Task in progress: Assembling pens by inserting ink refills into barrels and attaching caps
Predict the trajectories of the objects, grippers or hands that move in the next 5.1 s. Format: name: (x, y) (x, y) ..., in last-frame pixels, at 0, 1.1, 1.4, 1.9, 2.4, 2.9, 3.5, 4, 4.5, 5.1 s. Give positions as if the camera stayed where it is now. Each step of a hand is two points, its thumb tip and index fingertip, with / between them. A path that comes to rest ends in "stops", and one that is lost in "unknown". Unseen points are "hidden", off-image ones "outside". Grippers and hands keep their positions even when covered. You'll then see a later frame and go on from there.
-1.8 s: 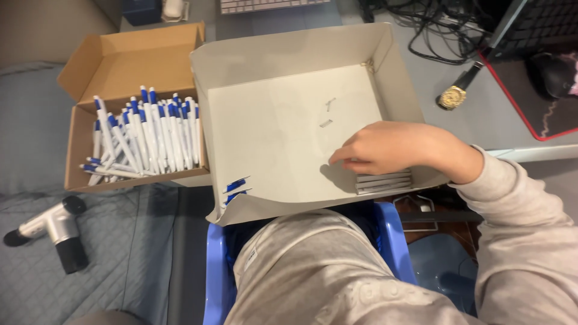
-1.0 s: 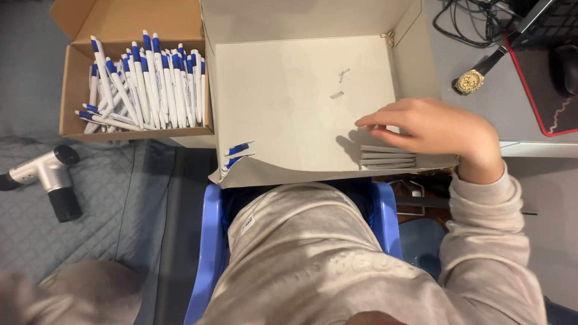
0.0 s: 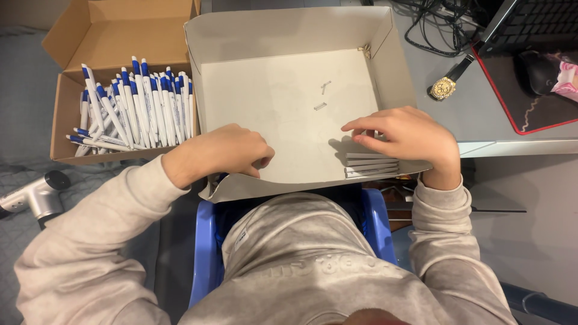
thin white ink refill: hidden hidden hidden hidden hidden (266, 142) (260, 145) (256, 148) (258, 150) (252, 145)
small metal spring: (323, 91) (323, 91) (323, 91) (323, 91) (323, 91) (323, 91) (323, 91) hidden hidden (330, 67)
small metal spring: (326, 85) (326, 85) (326, 85) (326, 85) (326, 85) (326, 85) hidden hidden hidden (336, 60)
left hand: (253, 176)/(256, 165) (243, 176)/(245, 179) (245, 176)/(248, 178) (255, 179)/(259, 184) (259, 180)/(261, 182) (262, 144)/(259, 143) (259, 145)/(261, 146) (255, 146)/(257, 150) (256, 148)/(260, 151) (253, 144)/(257, 144)
right hand: (358, 138)/(349, 135) (365, 129)/(346, 133) (361, 131)/(344, 134) (359, 133)/(341, 134) (358, 134)/(341, 134) (347, 124)/(336, 126) (338, 76)/(334, 75) (335, 80)/(339, 82) (339, 77)/(341, 83) (354, 61)/(347, 58)

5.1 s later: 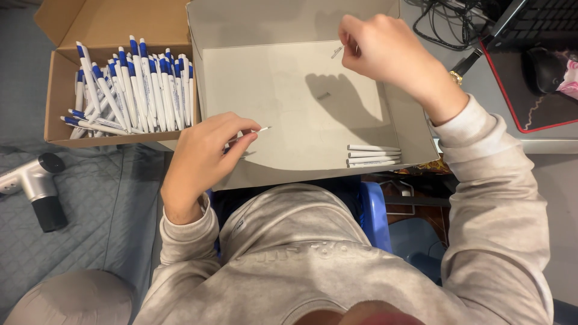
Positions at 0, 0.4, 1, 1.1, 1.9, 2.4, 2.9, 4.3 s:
thin white ink refill: (251, 133) (252, 135) (253, 136) (253, 136) (253, 134) (267, 147) (302, 157) (306, 150)
small metal spring: (335, 54) (333, 57) (324, 57) (323, 65) (318, 88) stops
small metal spring: (340, 48) (340, 52) (331, 60) (331, 62) (333, 57) (331, 95) (328, 152) (315, 148)
left hand: (253, 132)/(256, 132) (252, 133)/(255, 134) (253, 135)/(257, 136) (253, 135)/(256, 136) (252, 135)/(258, 130) (268, 149)/(272, 144) (294, 158)/(300, 158) (304, 150)/(311, 152)
right hand: (359, 49)/(352, 46) (354, 52)/(349, 50) (341, 59)/(346, 71) (340, 61)/(340, 68) (342, 56)/(352, 66) (380, 115)/(385, 115) (337, 150)/(330, 154) (326, 145)/(318, 149)

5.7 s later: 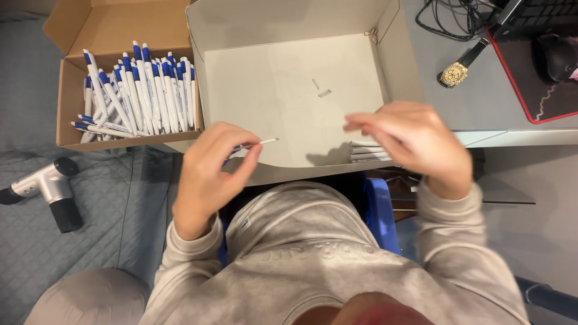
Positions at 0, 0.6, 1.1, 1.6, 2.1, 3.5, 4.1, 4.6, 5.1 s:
thin white ink refill: (256, 144) (248, 134) (251, 136) (251, 131) (289, 132) (322, 129) (311, 123) (316, 131) hidden
small metal spring: (272, 140) (262, 130) (265, 133) (265, 129) (303, 131) hidden hidden hidden hidden
white pen barrel: (372, 144) (372, 144) (375, 143) (363, 124) hidden (334, 131) (335, 126) (326, 131) (320, 138)
left hand: (257, 143)/(260, 144) (246, 132)/(249, 135) (247, 135)/(252, 138) (247, 129)/(251, 132) (279, 128)/(284, 134) (311, 125)/(312, 135) (301, 120)/(297, 129) (310, 123)/(304, 132) (314, 129)/(306, 136)
right hand: (365, 126)/(348, 127) (367, 137)/(364, 130) (364, 146)/(363, 140) (361, 130)/(360, 124) (343, 118)/(350, 123) (325, 130)/(327, 126) (328, 126)/(324, 123) (324, 131)/(324, 128) (324, 136)/(327, 135)

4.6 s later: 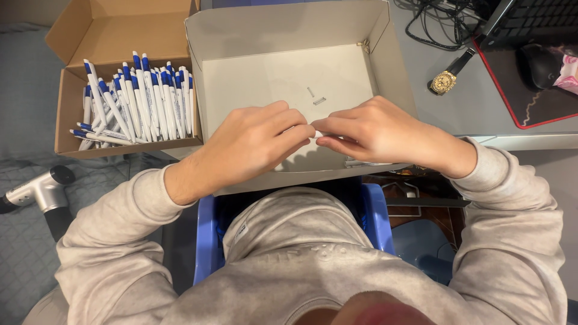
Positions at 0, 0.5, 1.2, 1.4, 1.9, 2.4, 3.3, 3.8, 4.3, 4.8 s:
white pen barrel: (322, 136) (316, 143) (316, 140) (309, 142) (305, 148) (302, 150) (301, 153) (301, 152) hidden hidden
left hand: (307, 130)/(301, 139) (310, 136)/(303, 142) (304, 138)/(298, 141) (301, 137)/(296, 140) (299, 138)/(291, 141) (298, 136)/(293, 140) (302, 140)/(303, 139) (299, 142)/(308, 138) stops
right hand: (320, 137)/(320, 135) (320, 142)/(323, 141) (319, 149)/(330, 141) (323, 117)/(328, 100) (376, 51)/(371, 61) (373, 55)/(368, 64) (371, 58)/(363, 58) (370, 61)/(362, 61) (368, 62)/(360, 59) (369, 65)/(359, 61)

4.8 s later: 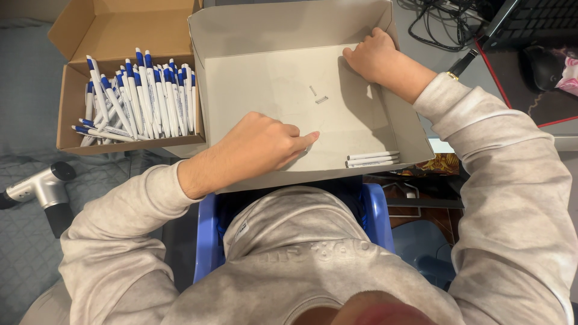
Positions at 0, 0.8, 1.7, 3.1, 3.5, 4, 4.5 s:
left hand: (299, 141)/(312, 136) (301, 144)/(311, 137) (309, 143)/(309, 142) (305, 149)/(300, 151) stops
right hand: (371, 65)/(361, 60) (368, 65)/(361, 61) (319, 110)/(321, 106) (311, 144)/(316, 147) (310, 144)/(317, 149) (309, 143)/(316, 147) (315, 142)/(321, 145)

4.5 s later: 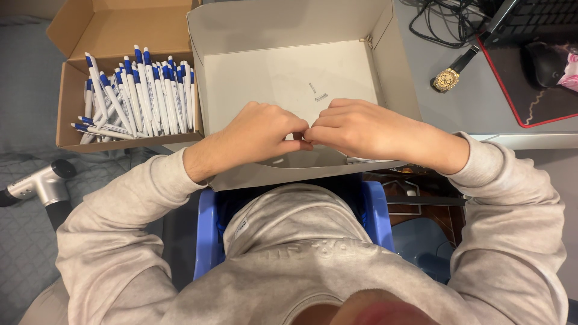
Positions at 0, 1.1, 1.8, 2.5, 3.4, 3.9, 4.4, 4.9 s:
white pen barrel: (291, 146) (305, 142) (305, 138) hidden (334, 104) (331, 116) (328, 128) (324, 141)
blue pen cap: hidden hidden hidden hidden hidden (264, 133) (299, 140) (312, 141)
left hand: (308, 144)/(297, 145) (267, 141)/(266, 133) (235, 144)/(239, 143) (238, 139)/(240, 144) (284, 109)/(278, 111) (271, 143)/(304, 115) (289, 144)/(297, 141) (303, 143)/(311, 140)
right hand: (314, 138)/(321, 142) (317, 139)/(317, 141) (320, 135)/(308, 133) (317, 136)/(302, 139) (348, 105)/(324, 105) (358, 127)/(337, 120) (339, 129)/(329, 129) (324, 133)/(316, 138)

